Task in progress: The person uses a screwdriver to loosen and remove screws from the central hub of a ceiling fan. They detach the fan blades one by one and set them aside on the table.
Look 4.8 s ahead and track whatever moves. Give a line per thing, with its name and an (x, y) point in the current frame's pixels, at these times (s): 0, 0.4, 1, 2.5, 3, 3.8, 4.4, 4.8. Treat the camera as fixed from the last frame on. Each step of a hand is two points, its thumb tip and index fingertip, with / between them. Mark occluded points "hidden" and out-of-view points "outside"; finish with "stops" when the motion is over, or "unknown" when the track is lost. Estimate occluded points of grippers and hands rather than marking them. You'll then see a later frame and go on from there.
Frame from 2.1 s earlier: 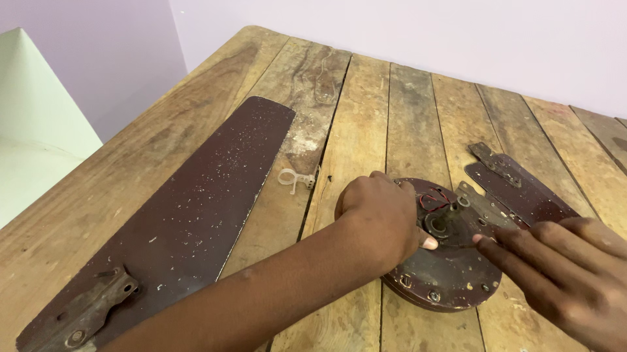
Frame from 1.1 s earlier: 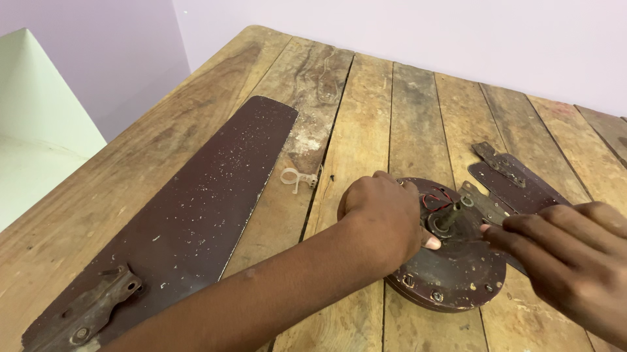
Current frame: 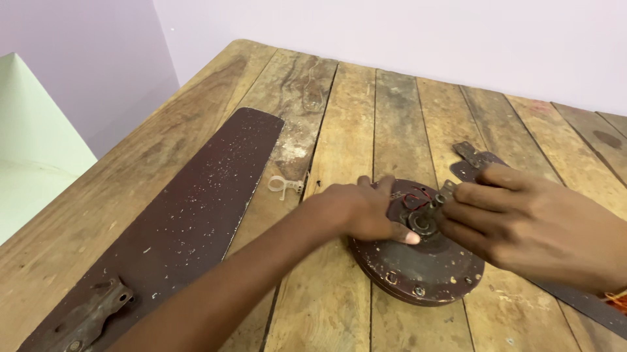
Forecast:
small blue-handled screwdriver: hidden hidden hidden (508, 214) (522, 220) (468, 248) stops
left hand: (414, 246)/(380, 172) (405, 245)/(375, 177) (406, 248)/(373, 175) (416, 258)/(376, 168) (417, 259)/(379, 168) (409, 255)/(376, 172) (414, 261)/(377, 166) (410, 254)/(380, 174)
right hand: (489, 229)/(455, 217) (475, 239)/(448, 221) (471, 238)/(442, 219) (466, 249)/(444, 233) (475, 249)/(463, 237) (463, 250)/(460, 241) (466, 258)/(466, 246) (453, 253)/(453, 245)

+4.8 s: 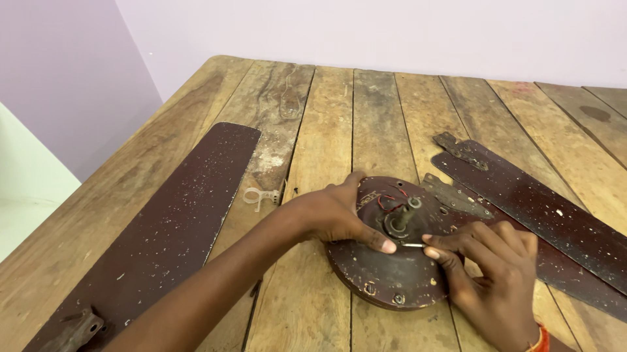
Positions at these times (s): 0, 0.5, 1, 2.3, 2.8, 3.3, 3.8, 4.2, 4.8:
round maroon ceiling fan motor hub: (393, 242) (390, 242) (393, 240) (395, 242) (393, 242) (394, 243) (391, 241) (400, 245) (407, 245)
small blue-handled screwdriver: (443, 247) (439, 242) (438, 241) (475, 224) (471, 229) (454, 225) (454, 228) (466, 244) (488, 260)
left hand: (388, 257)/(358, 178) (396, 220)/(414, 204) (415, 229)/(387, 212) (427, 217)/(394, 197) (412, 216)/(400, 200) (405, 215)/(395, 198) (373, 180)/(355, 179) (385, 191)/(375, 173) (392, 194)/(388, 169)
right hand: (432, 251)/(432, 242) (428, 248)/(425, 236) (427, 244)/(425, 235) (463, 224)/(462, 218) (459, 230)/(457, 220) (444, 228)/(440, 216) (437, 233)/(439, 215) (444, 241)/(456, 228) (455, 240)/(469, 235)

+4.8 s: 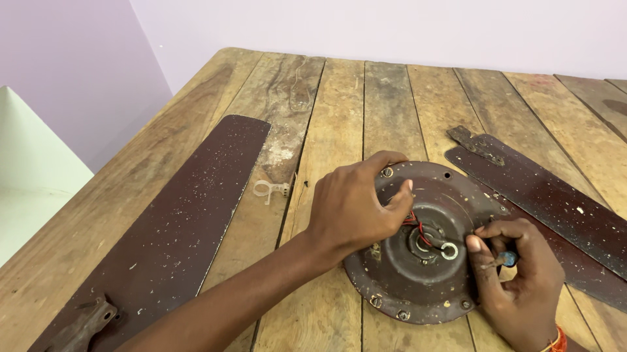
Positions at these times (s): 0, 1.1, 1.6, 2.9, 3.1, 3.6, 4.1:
small blue-handled screwdriver: (506, 259) (528, 290) (517, 279) (492, 240) (485, 235) (472, 228) (481, 216)
left hand: (407, 190)/(402, 165) (393, 185)/(403, 163) (388, 187)/(399, 164) (379, 184)/(387, 165) (380, 186)/(386, 170) (377, 186)/(393, 174) (373, 189)/(392, 176)
right hand: (471, 239)/(486, 233) (489, 255)/(507, 258) (483, 256)/(500, 253) (481, 241)/(477, 228) (478, 232)/(473, 234) (463, 233)/(465, 221) (482, 222)/(478, 214)

